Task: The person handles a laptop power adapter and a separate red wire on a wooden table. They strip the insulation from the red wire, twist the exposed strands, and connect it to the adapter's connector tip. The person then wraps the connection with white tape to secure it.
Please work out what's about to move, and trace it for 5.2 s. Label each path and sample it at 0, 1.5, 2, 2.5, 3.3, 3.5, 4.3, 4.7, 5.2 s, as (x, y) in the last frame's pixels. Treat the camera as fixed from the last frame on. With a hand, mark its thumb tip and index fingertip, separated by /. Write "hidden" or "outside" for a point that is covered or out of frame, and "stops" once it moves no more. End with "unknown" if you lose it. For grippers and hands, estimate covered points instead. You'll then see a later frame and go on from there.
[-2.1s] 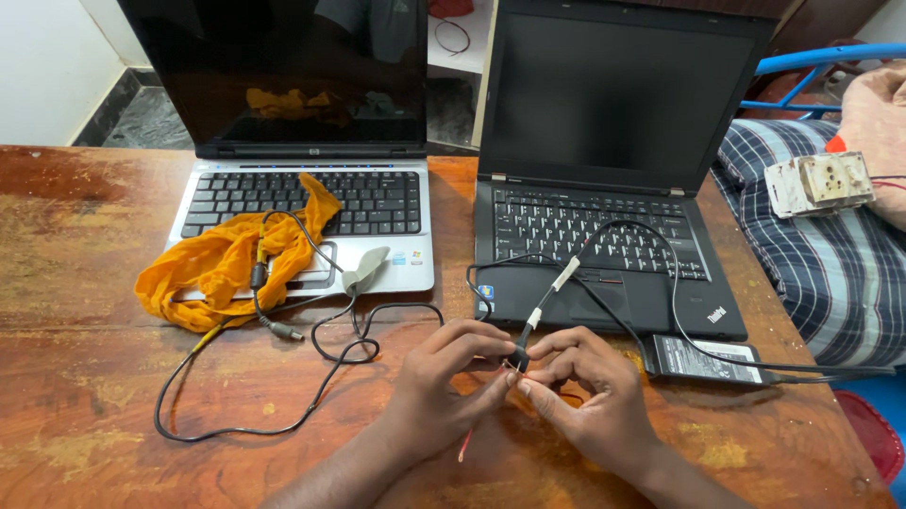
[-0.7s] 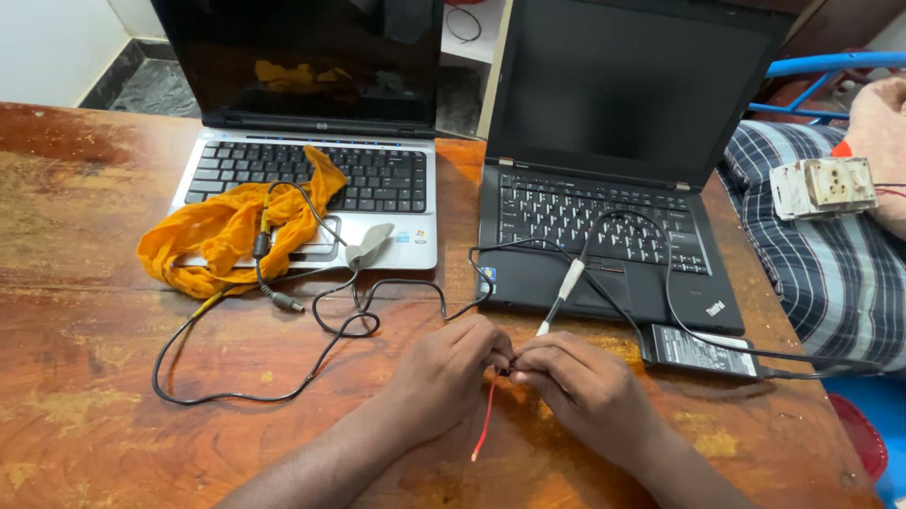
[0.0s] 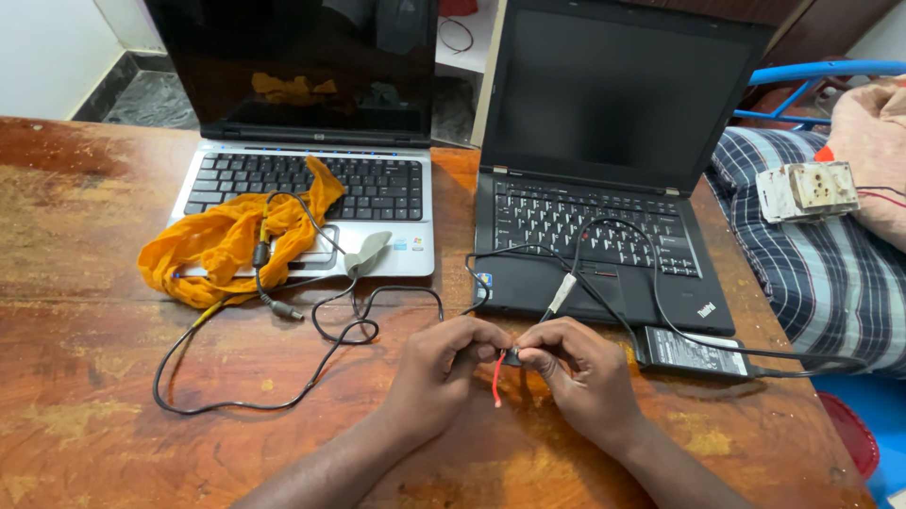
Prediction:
short red wire: (497, 376) (541, 308) (527, 307) (528, 305) (508, 312) (503, 321) (515, 379) (516, 371) (522, 375)
left hand: (480, 352)/(500, 338) (522, 367)/(521, 342) (516, 367)/(512, 345) (514, 359)/(515, 338) (512, 351)/(517, 343) (508, 350)/(509, 342) (508, 364)/(510, 350) (504, 361)/(503, 346) (503, 364)/(502, 345)
right hand: (524, 355)/(528, 345) (541, 347)/(536, 338) (536, 359)/(534, 324) (530, 352)/(529, 334) (525, 360)/(523, 355) (521, 368)/(532, 349) (529, 352)/(519, 352) (530, 365)/(521, 330) (522, 367)/(524, 358)

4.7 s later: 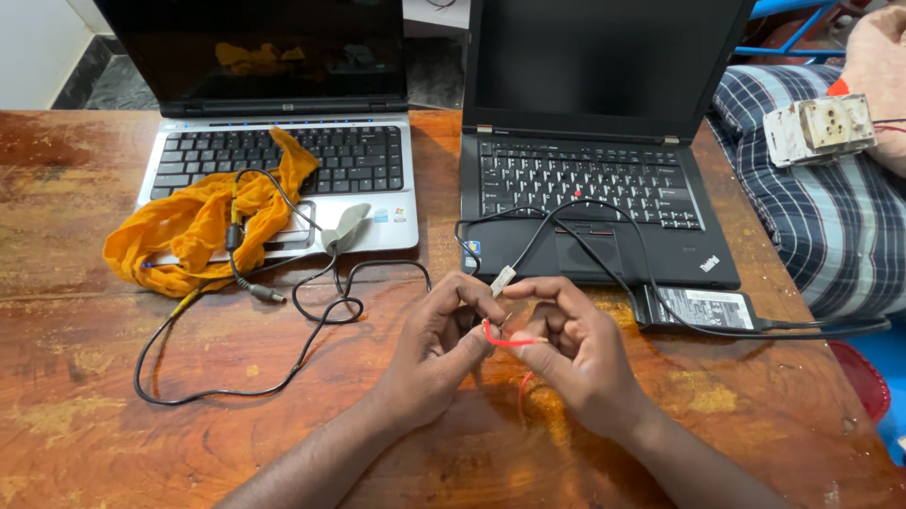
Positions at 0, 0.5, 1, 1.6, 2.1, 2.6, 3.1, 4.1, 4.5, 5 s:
short red wire: (505, 342) (513, 345) (515, 373) (518, 338) (506, 309) (517, 293) (490, 256) (519, 270) (531, 292) (524, 306)
long red wire: (522, 389) (524, 397) (548, 437) (542, 425) (538, 415) (540, 409) (586, 407) (563, 405) (567, 396) (548, 401)
left hand: (492, 332)/(491, 316) (492, 335)/(490, 316) (496, 347)/(487, 329) (484, 326)/(484, 315) (483, 315)/(489, 303) (483, 306)/(488, 290) (487, 316)/(496, 300) (497, 320)/(494, 292) (496, 323)/(497, 291) (489, 323)/(496, 294)
right hand: (520, 335)/(510, 299) (513, 337)/(516, 327) (523, 338)/(525, 333) (518, 339)/(525, 313) (526, 314)/(521, 316) (511, 314)/(516, 297) (524, 313)/(505, 302) (515, 307)/(516, 294) (526, 309)/(521, 302) (527, 307)/(523, 279)

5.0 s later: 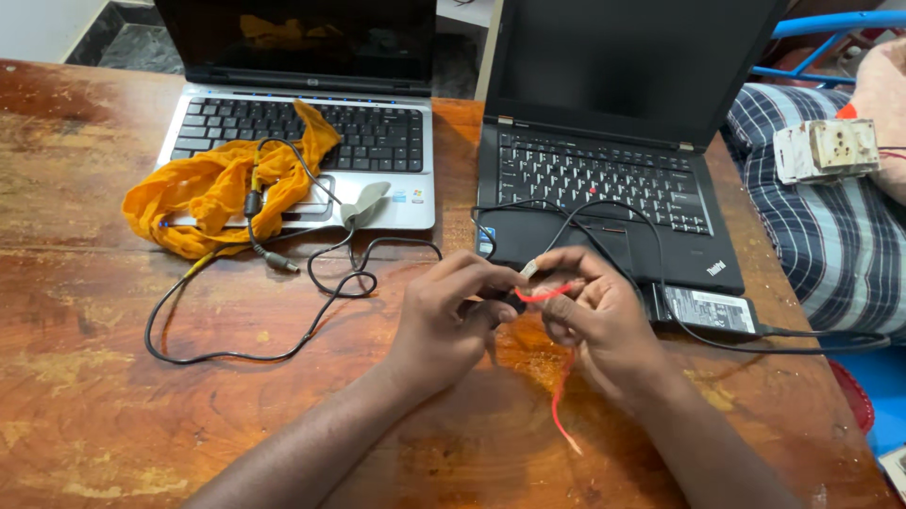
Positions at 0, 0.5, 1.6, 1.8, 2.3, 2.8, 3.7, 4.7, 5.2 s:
black power cord with plug: (511, 301) (513, 300) (498, 320) (499, 328) (507, 326) (517, 315) (511, 315) (528, 345) (523, 356)
short red wire: (544, 296) (547, 291) (530, 251) (522, 249) (544, 269) (569, 325) (555, 353) (502, 379) (531, 287)
long red wire: (558, 392) (583, 404) (584, 394) (582, 397) (580, 404) (586, 404) (576, 407) (597, 419) (608, 282)
left hand: (507, 311)/(518, 282) (510, 306)/(517, 280) (505, 309)/(509, 277) (505, 314)/(510, 285) (514, 323)/(516, 291) (514, 320)/(525, 296) (500, 315)/(516, 301) (510, 343)/(516, 329) (527, 346)/(527, 322)
right hand: (544, 299)/(541, 272) (535, 303)/(538, 289) (528, 305)/(533, 299) (527, 308)/(531, 297) (534, 305)/(533, 309) (551, 290)/(539, 305) (540, 314)/(533, 318) (535, 348)/(541, 315) (616, 279)/(588, 283)

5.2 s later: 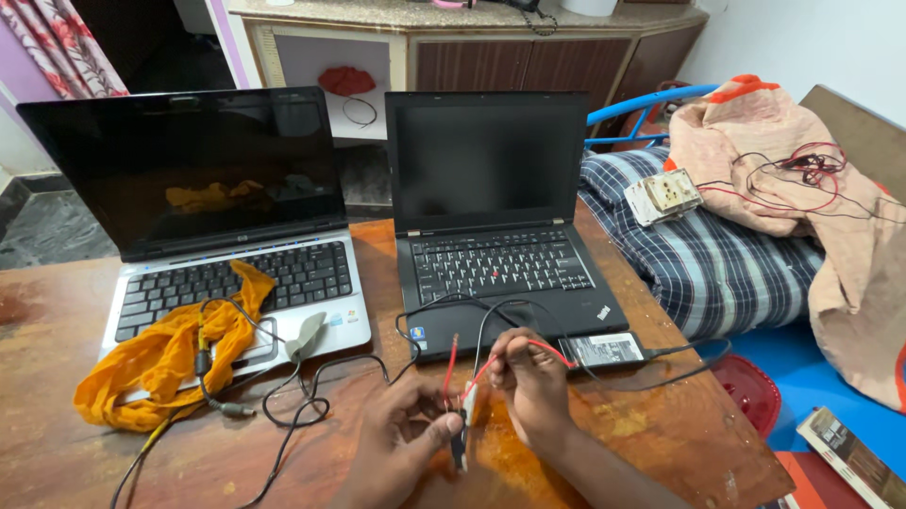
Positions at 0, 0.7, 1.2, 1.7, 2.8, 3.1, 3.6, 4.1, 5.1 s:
black power cord with plug: (457, 431) (457, 445) (423, 407) (433, 408) (456, 454) (493, 452) (504, 449) (517, 445) (503, 474)
short red wire: (450, 369) (455, 383) (396, 348) (417, 348) (462, 387) (478, 402) hidden hidden hidden
long red wire: (512, 345) (542, 419) (483, 359) (495, 369) (509, 401) (518, 410) (508, 410) (530, 411) (513, 451)
left hand: (458, 422)/(454, 399) (455, 435)/(454, 412) (412, 389)/(415, 382) (430, 391)/(402, 390) (489, 368)/(483, 355) (485, 352)/(474, 372) (519, 353)/(518, 320) (480, 355)/(458, 361) (467, 362)/(471, 425)
right hand: (516, 342)/(498, 349) (569, 299)/(552, 305) (523, 354)/(504, 344) (551, 323)/(535, 349) (501, 357)/(493, 368) (506, 371)/(501, 362) (540, 349)/(522, 352) (509, 362)/(503, 352) (501, 403)/(502, 391)

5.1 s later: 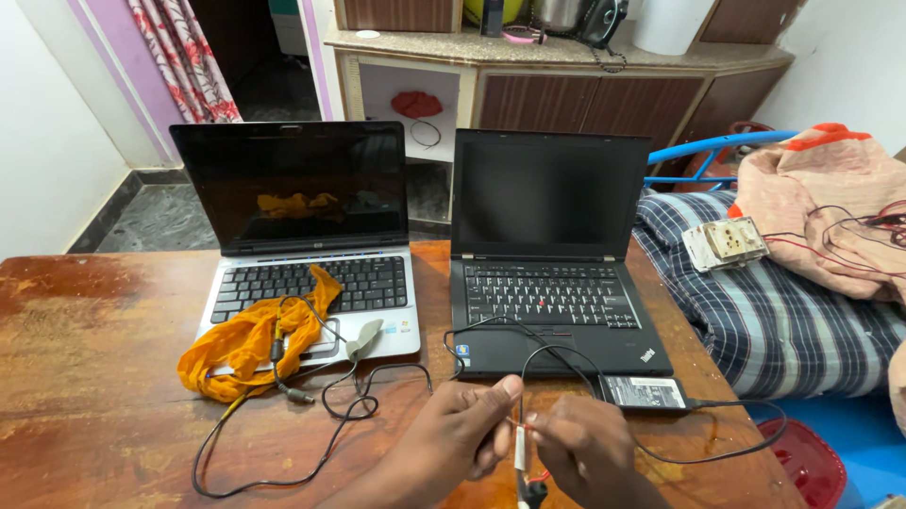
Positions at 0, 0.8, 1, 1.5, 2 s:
black power cord with plug: (534, 493) (537, 497) (540, 497) outside (541, 501)
long red wire: (545, 474) (559, 470) (564, 468) (574, 465) (559, 464)
left hand: (509, 384)/(507, 443) (519, 418)/(511, 422) (508, 396)/(500, 468) (500, 416)/(522, 397) (510, 410)/(496, 406)
right hand: (537, 427)/(540, 415) (545, 420)/(545, 408) (551, 417)/(552, 409) (546, 404)/(538, 404) (531, 408)/(528, 398)

